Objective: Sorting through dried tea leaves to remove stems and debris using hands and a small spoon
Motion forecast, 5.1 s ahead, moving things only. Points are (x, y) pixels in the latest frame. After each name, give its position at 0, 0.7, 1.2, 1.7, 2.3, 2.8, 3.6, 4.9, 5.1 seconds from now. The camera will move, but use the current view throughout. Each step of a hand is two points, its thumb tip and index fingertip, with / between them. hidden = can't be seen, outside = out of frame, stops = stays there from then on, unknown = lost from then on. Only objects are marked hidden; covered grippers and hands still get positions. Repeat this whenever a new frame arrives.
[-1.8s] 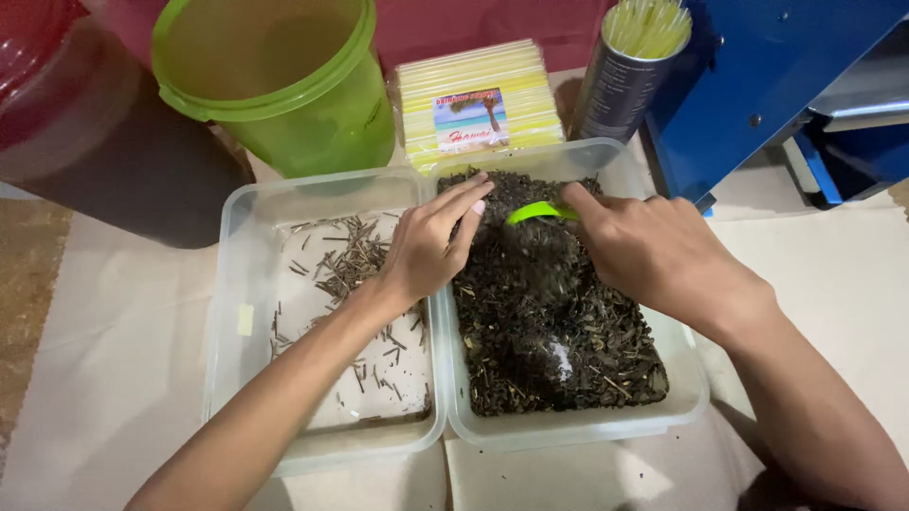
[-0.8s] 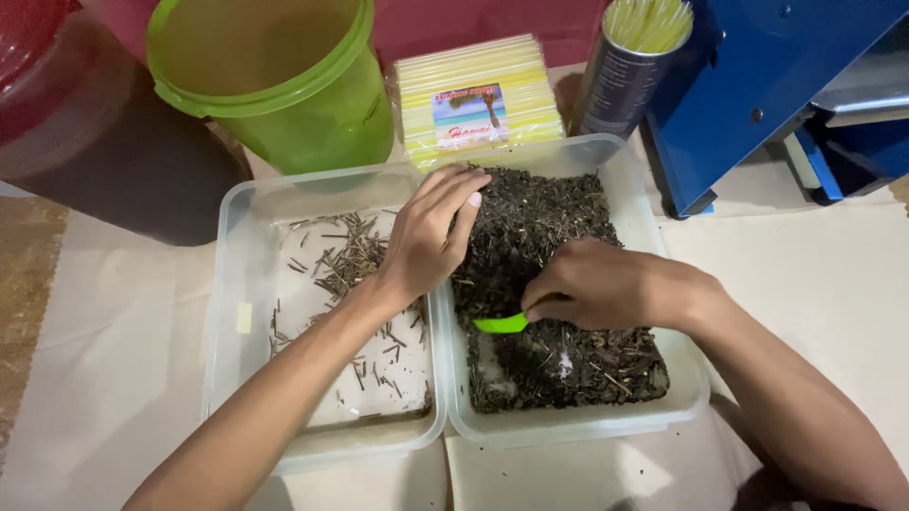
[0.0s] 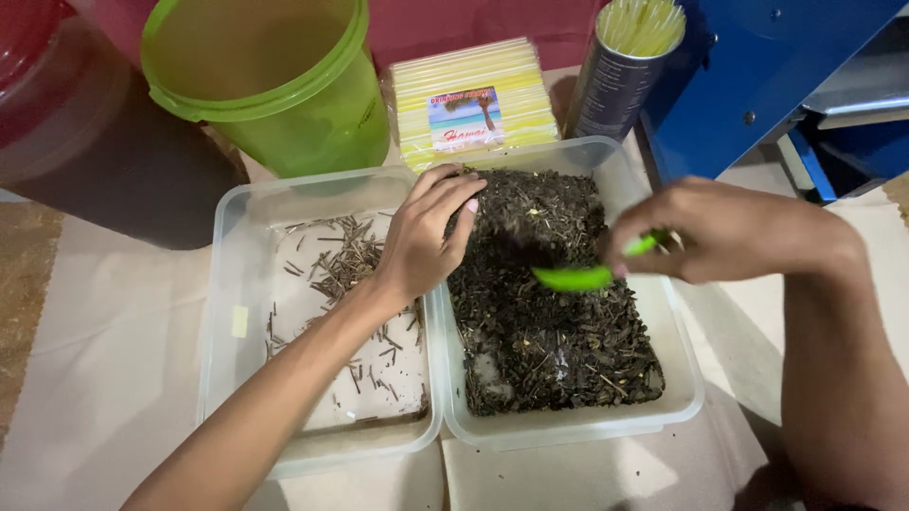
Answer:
small green plastic spoon: (596, 273) (577, 276) stops
left hand: (473, 207)/(485, 184) (498, 244)/(491, 235) (499, 261)/(499, 252) (499, 238)/(498, 232) (479, 226)/(499, 220) stops
right hand: (619, 279)/(609, 287) (604, 269)/(585, 265) (621, 267)/(603, 253) (579, 227)/(585, 221) (552, 229)/(549, 220) (555, 222)/(550, 219) (559, 191)/(548, 178) (522, 231)/(509, 223) (521, 238)/(509, 232)

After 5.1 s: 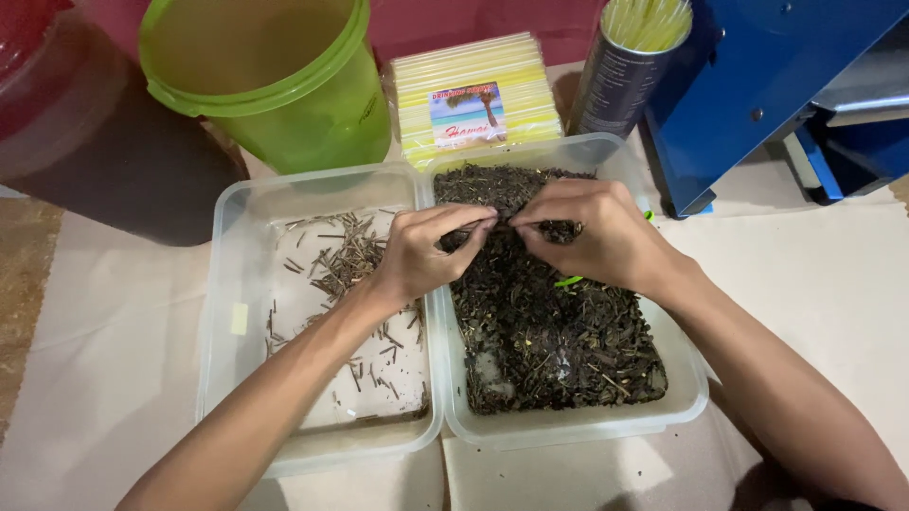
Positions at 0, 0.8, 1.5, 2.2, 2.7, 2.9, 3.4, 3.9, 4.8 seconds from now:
right hand: (525, 236)/(513, 231) (530, 220)/(519, 216) (556, 191)/(544, 180) (545, 216)/(549, 213) (544, 194)/(539, 189) (530, 205)/(523, 200) (591, 213)/(580, 206) (548, 227)/(548, 217) (515, 225)/(512, 215)

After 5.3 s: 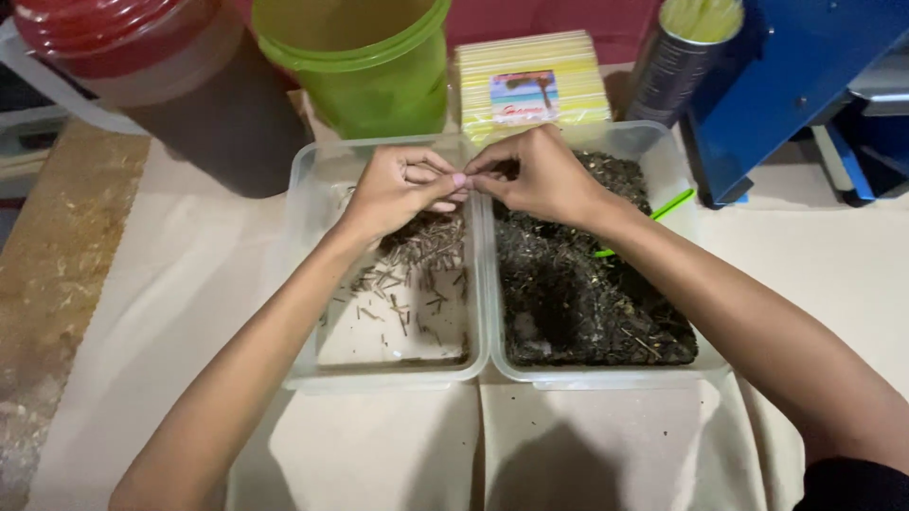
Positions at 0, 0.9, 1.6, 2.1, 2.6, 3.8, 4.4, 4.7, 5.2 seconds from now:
small green plastic spoon: (656, 214) (656, 214) (642, 206) (654, 170) (645, 121) hidden (622, 154) (652, 237) (610, 233)
small bunch of tea stems: (467, 179) (453, 204) hidden hidden hidden hidden hidden hidden hidden
left hand: (466, 180)/(462, 175) (449, 209)/(455, 205) (534, 182)/(536, 168) (548, 153)/(551, 157) (539, 166)/(533, 165) (547, 148)/(550, 150) (543, 133)/(552, 134) (545, 143)/(549, 135) (546, 144)/(549, 138)
right hand: (472, 185)/(463, 175) (542, 154)/(541, 143) (645, 210)/(657, 197) (626, 157)/(635, 158) (636, 139)/(626, 117) (628, 188)/(613, 171) (626, 166)/(613, 162) (669, 261)/(628, 252) (624, 244)/(595, 238)

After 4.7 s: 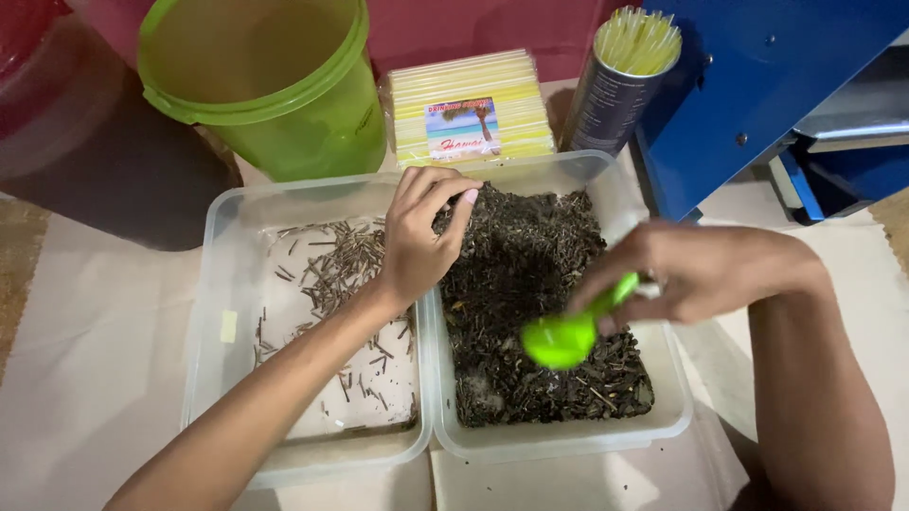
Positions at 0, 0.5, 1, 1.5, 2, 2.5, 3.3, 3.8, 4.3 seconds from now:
small green plastic spoon: (585, 319) (546, 300) (581, 198) (616, 192) (596, 182) (550, 164) stops
left hand: (473, 196)/(479, 185) (475, 198)/(480, 187) (474, 193)/(480, 188) (482, 208)/(483, 191) (484, 205)/(494, 194) (481, 215)/(490, 204) (473, 212)/(494, 193) (475, 212)/(497, 194) (489, 227)/(509, 194)
right hand: (610, 329)/(567, 319) (567, 301)/(537, 293) (586, 213)/(573, 181) (612, 176)/(644, 168) (595, 169)/(618, 174) (559, 179)/(552, 158) (523, 219)/(517, 212) (527, 208)/(522, 202) (514, 221)/(508, 221)

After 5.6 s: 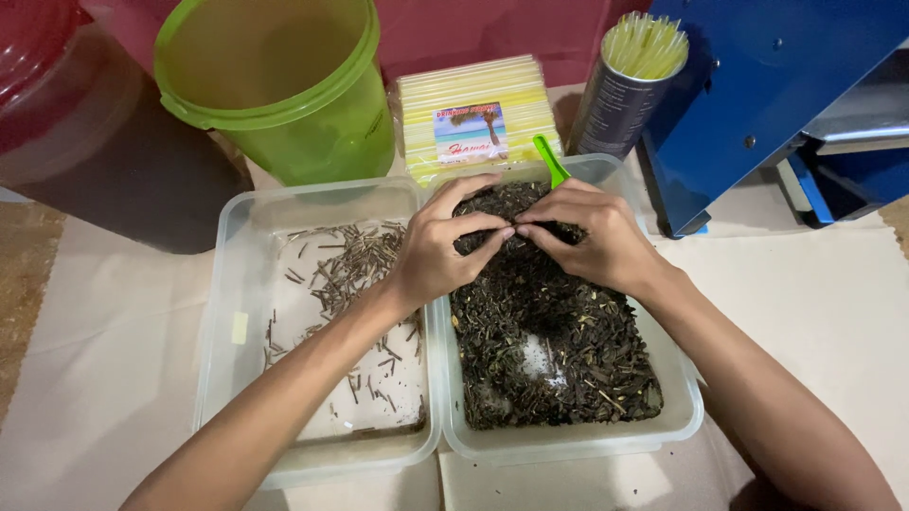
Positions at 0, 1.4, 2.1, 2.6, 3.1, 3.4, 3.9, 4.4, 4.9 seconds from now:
small bunch of tea stems: hidden hidden (500, 205) (502, 206) (503, 207) (503, 211) (513, 222) stops
left hand: (510, 231)/(508, 227) (478, 197)/(478, 202) (489, 206)/(488, 209) (492, 210)/(487, 210) (491, 210)/(489, 212) (493, 212)/(489, 213) (504, 226)/(502, 224) stops
right hand: (521, 228)/(514, 224) (531, 226)/(525, 218) (526, 225)/(523, 214) (531, 206)/(522, 198) (525, 228)/(516, 224) (533, 229)/(519, 223) (527, 222)/(520, 221) (524, 227)/(514, 224) (523, 229)/(517, 223)

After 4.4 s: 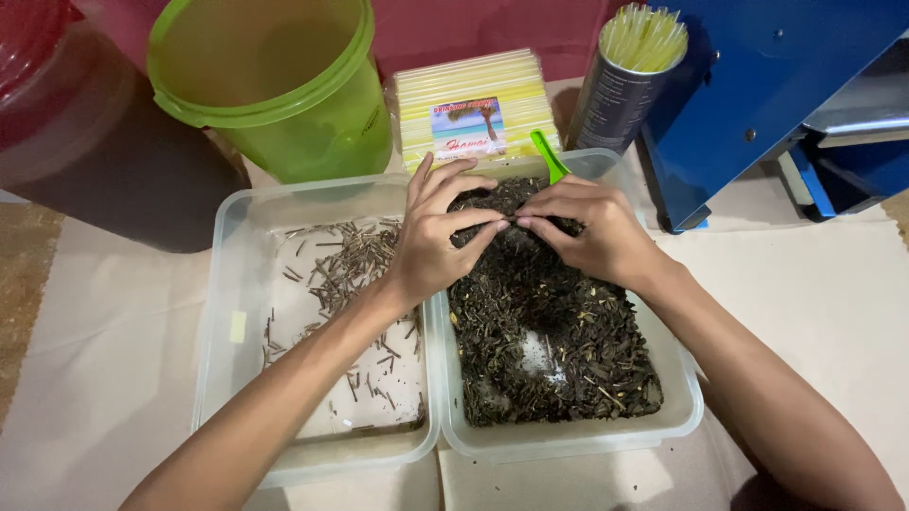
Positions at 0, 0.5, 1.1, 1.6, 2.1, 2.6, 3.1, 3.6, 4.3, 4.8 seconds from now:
small bunch of tea stems: (511, 220) (511, 221) (508, 221) (509, 220) (507, 218) (510, 219) (513, 226) (452, 200) hidden hidden
left hand: (505, 223)/(503, 221) (505, 225)/(504, 224) (503, 221)/(500, 221) (504, 219)/(502, 221) (502, 217)/(499, 219) (499, 217)/(498, 218) (505, 224)/(506, 224) (447, 205)/(443, 163) (373, 237)/(393, 192) (470, 217)/(465, 206)
right hand: (522, 223)/(512, 220) (521, 225)/(514, 219) (528, 214)/(524, 209) (536, 218)/(534, 208) (529, 218)/(527, 214) (527, 225)/(531, 224) (521, 239)/(510, 233) (464, 211)/(453, 198) (424, 172)/(417, 169) (543, 174)/(575, 169)

